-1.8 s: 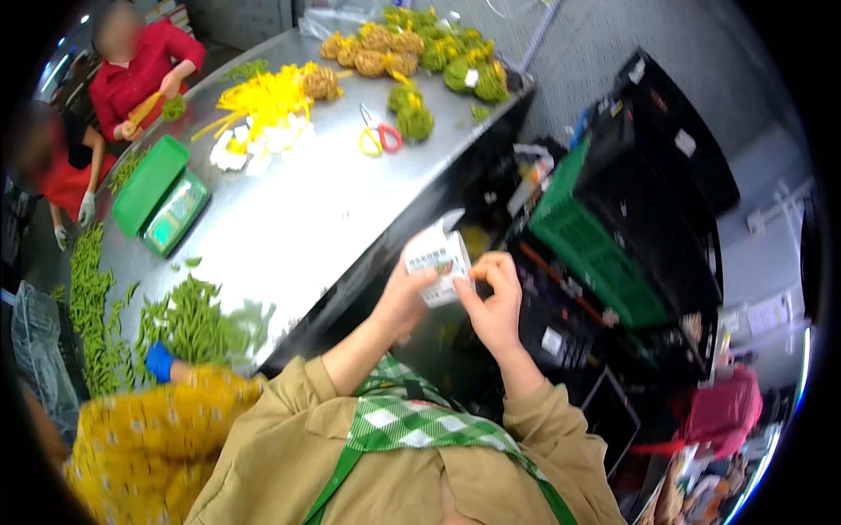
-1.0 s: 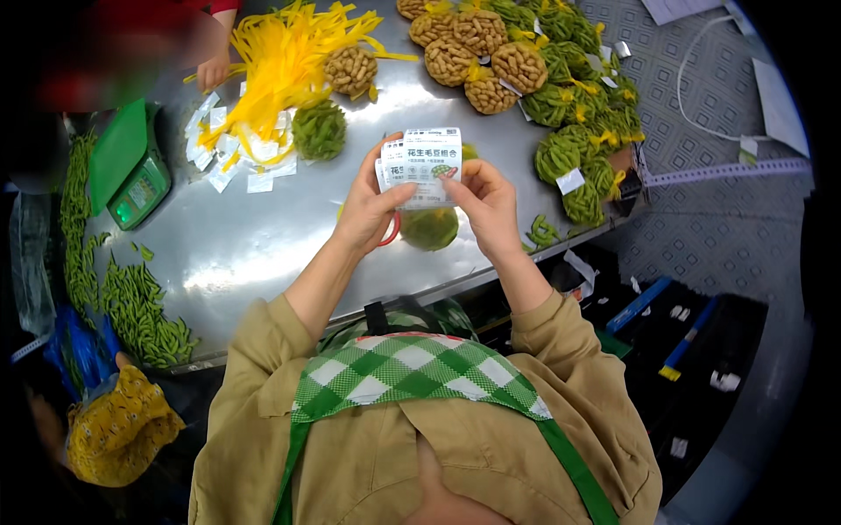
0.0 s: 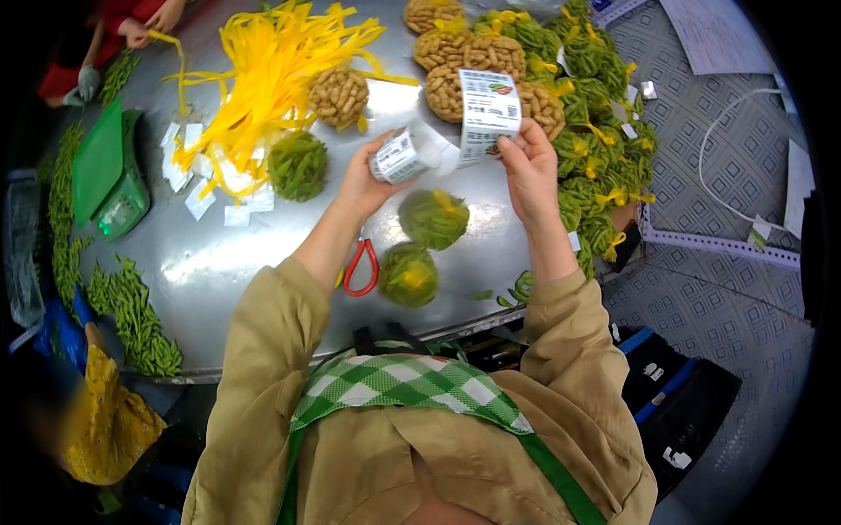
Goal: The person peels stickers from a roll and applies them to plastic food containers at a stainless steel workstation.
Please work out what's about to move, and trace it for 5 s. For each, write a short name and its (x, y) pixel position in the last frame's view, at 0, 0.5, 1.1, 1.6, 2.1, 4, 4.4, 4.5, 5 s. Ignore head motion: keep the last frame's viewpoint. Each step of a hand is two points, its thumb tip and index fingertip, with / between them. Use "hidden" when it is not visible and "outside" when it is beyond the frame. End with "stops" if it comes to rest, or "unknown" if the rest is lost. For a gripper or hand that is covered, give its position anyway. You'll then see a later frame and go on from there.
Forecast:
roll of white printed stickers: (434, 147) (456, 114) (435, 150) stops
stack of clear clamshell containers: hidden hidden outside outside outside hidden (104, 244) (159, 286) (243, 288)
left hand: (380, 142)/(397, 130) (449, 143)/(452, 132) outside outside outside outside (111, 339)/(118, 299) (172, 393)/(176, 351) (250, 349)/(230, 324)
right hand: (501, 138)/(499, 123) (473, 137)/(471, 127) outside outside outside unknown

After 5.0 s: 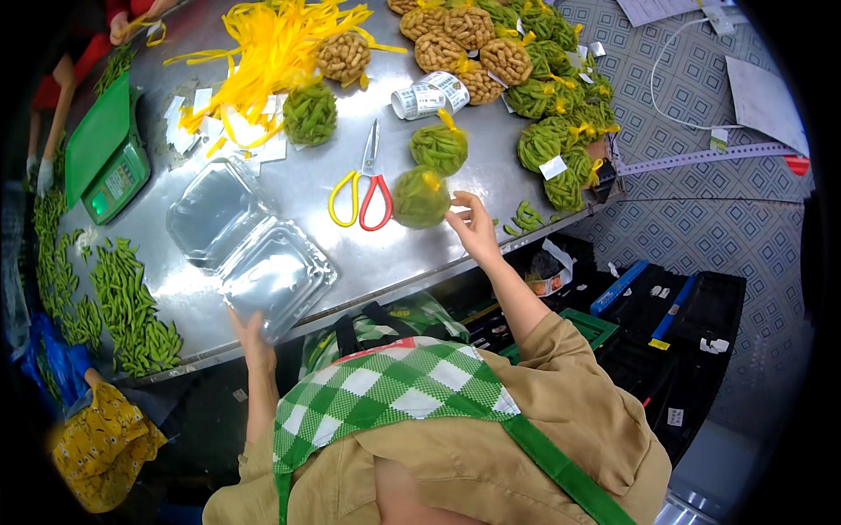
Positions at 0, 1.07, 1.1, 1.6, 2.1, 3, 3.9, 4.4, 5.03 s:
stack of clear clamshell containers: (250, 247) (251, 234) (251, 234) (251, 234) (251, 234) (250, 245) (249, 235) (249, 235) (231, 235)
red and yellow scissors: (364, 181) (364, 181) (364, 181) (367, 183) (362, 184) (349, 192) stops
mesh bag of green beans: (439, 148) (439, 148) (439, 148) (439, 148) (407, 141) (398, 134) (356, 120) stops
mesh bag of green beans: (420, 197) (420, 197) (420, 197) (418, 195) (408, 181) (408, 181) (408, 181) (377, 159) (376, 162)
left hand: (258, 313)/(233, 297) (256, 302)/(225, 288) (260, 299)/(235, 281) (354, 205)/(352, 191) (324, 208)/(325, 195) (259, 295)/(225, 287) (259, 285)/(210, 278) (327, 182)/(314, 151) (313, 195)/(299, 173)
right hand: (447, 214)/(457, 194) (459, 189)/(457, 186) (455, 199)/(453, 199) (435, 208)/(437, 209) (418, 134)/(421, 135) (398, 148)/(425, 122) (473, 102)/(479, 106) (401, 140)/(403, 135) (347, 130)/(361, 98)

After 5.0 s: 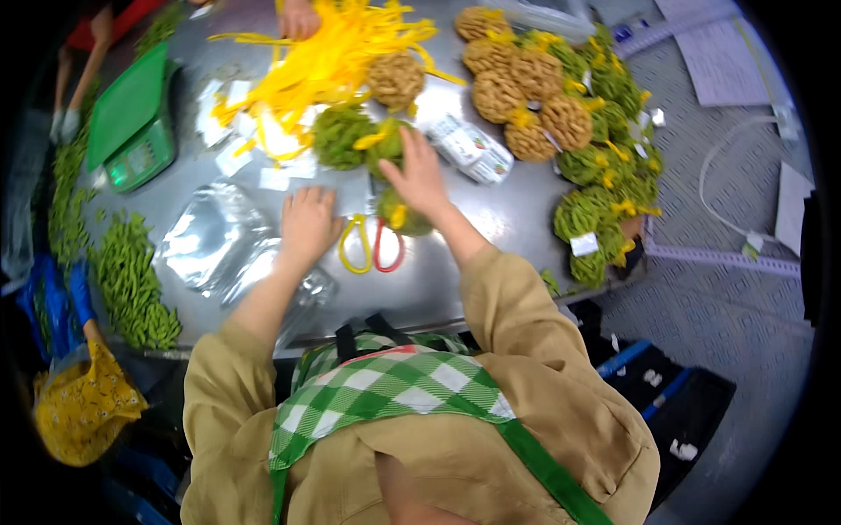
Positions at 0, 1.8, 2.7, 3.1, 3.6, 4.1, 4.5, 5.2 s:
roll of white printed stickers: (469, 150) hidden (366, 315) (360, 317) (355, 316) (347, 336) (363, 341) (337, 377)
single white printed sticker: hidden hidden (348, 263) (350, 272) (345, 278) (334, 302) (360, 327) (302, 281)
stack of clear clamshell containers: (244, 260) (238, 280) stops
left hand: (336, 221)/(327, 195) (475, 353)/(496, 311) (367, 300)/(369, 282) (364, 302)/(366, 282) (359, 312)/(358, 293) (359, 329)/(359, 313) (374, 336)/(373, 325) (290, 358)/(314, 362)

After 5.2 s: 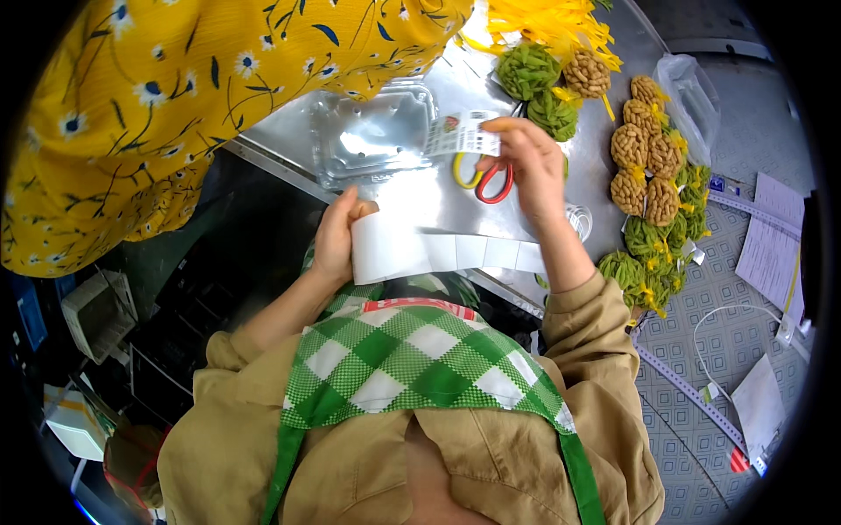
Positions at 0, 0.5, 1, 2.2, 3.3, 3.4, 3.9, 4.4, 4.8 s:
roll of white printed stickers: (414, 249) (393, 239) (388, 221) (367, 219) (357, 222) (355, 221) (356, 221) (365, 228) (381, 211)
single white printed sticker: (464, 135) (388, 154) (385, 145) (415, 170) (408, 169) (408, 168) (413, 170) (394, 158) (378, 134)
left hand: (359, 200)/(382, 221) (353, 175)/(376, 177) (358, 164)/(361, 174) (367, 168)/(359, 177) (360, 171)/(354, 181) (361, 169)/(354, 178) (367, 164)/(358, 175) (358, 174)/(352, 189) (357, 153)/(346, 169)
right hand: (506, 135)/(489, 129) (423, 156)/(415, 143) (413, 151)/(417, 118) (447, 190)/(452, 175) (444, 183)/(446, 177) (445, 185)/(446, 179) (454, 190)/(454, 182) (422, 154)/(429, 155) (403, 124)/(411, 119)

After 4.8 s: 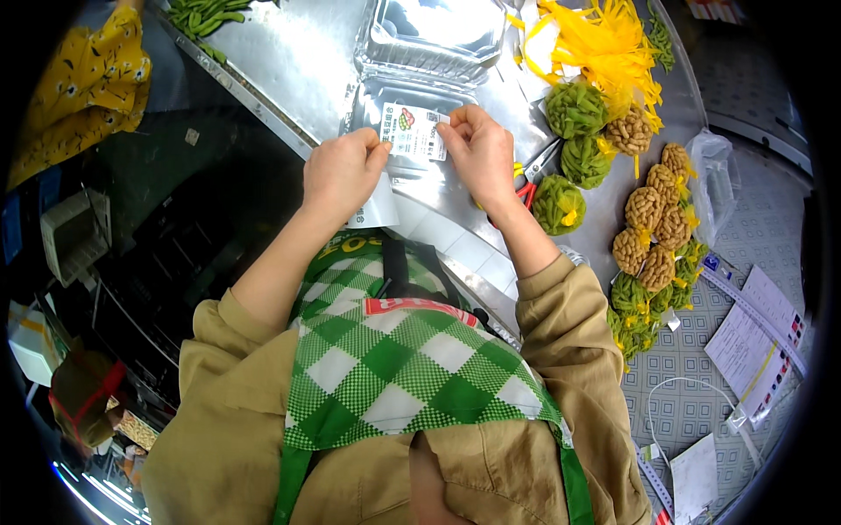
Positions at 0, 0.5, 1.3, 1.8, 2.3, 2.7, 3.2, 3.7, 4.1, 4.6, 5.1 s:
roll of white printed stickers: (394, 214) (401, 215) (391, 219) (411, 216) (479, 253) (492, 281) (457, 264) (447, 272) (420, 234) (420, 175) (409, 220)
single white printed sticker: (414, 133) (409, 133) (413, 131) (470, 148) (560, 202) (557, 251) (493, 238) (526, 136) outside (233, 53) (320, 95)
clear clamshell container: (423, 79) (423, 79) (418, 85) (516, 97) (555, 201) (549, 252) (539, 240) (573, 136) (353, 1) (330, 34) (349, 53)
left hand: (386, 146)/(369, 159) (385, 144)/(368, 155) (346, 165)/(327, 171) (436, 153)/(400, 79) (549, 227)/(540, 126) (554, 272)/(569, 192) (503, 190)/(498, 172) (471, 212)/(470, 201) (409, 169)/(398, 114) (420, 141)/(411, 87) (440, 183)/(442, 151)
right hand: (442, 130)/(451, 126) (439, 130)/(449, 128) (446, 63)/outside (601, 72)/(578, 15) (620, 188)/(544, 190) (609, 249)/(550, 236) (606, 287)/(634, 251) (625, 173)/(678, 155) outside (386, 12)/outside (356, 21)/outside

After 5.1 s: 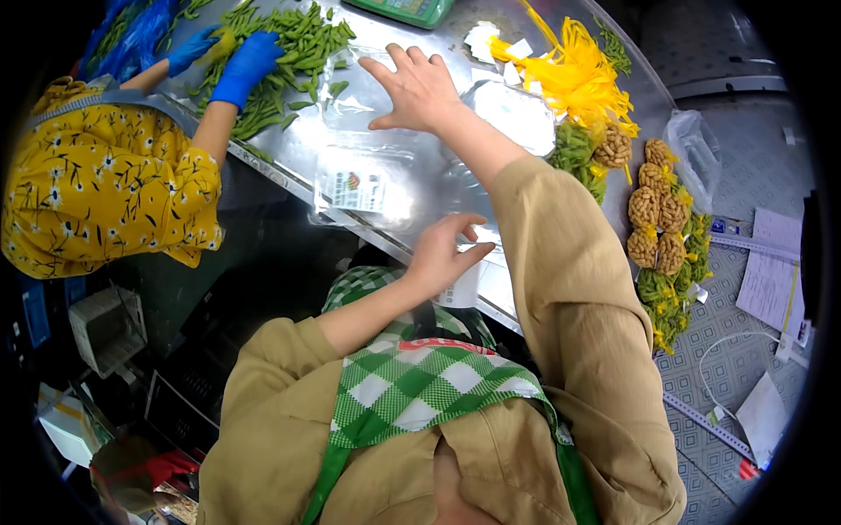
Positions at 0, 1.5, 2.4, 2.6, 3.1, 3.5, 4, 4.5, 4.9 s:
roll of white printed stickers: (465, 282) (543, 285) (562, 294) (538, 279) (517, 272) (509, 267) (512, 258) (516, 259) (537, 259)
single white printed sticker: (356, 188) (350, 135) stops
stack of clear clamshell containers: (499, 144) (499, 144) (507, 179) (487, 170) (478, 174) stops
clear clamshell container: (371, 144) (367, 109) stops
left hand: (483, 248)/(478, 221) (537, 294)/(536, 276) (490, 242)/(458, 186) (459, 233)/(426, 178) (453, 232)/(457, 215) (434, 229)/(429, 210) (428, 237)/(432, 211) (457, 263)/(469, 212) (455, 280)/(475, 226)
right hand: (380, 121)/(371, 57) (550, 290)/(548, 282) (557, 254)/(551, 251) (523, 245)/(516, 237) (493, 236)/(495, 240) (475, 229)/(487, 233) (466, 221)/(478, 222) (469, 221)/(480, 215) (528, 237)/(529, 241)

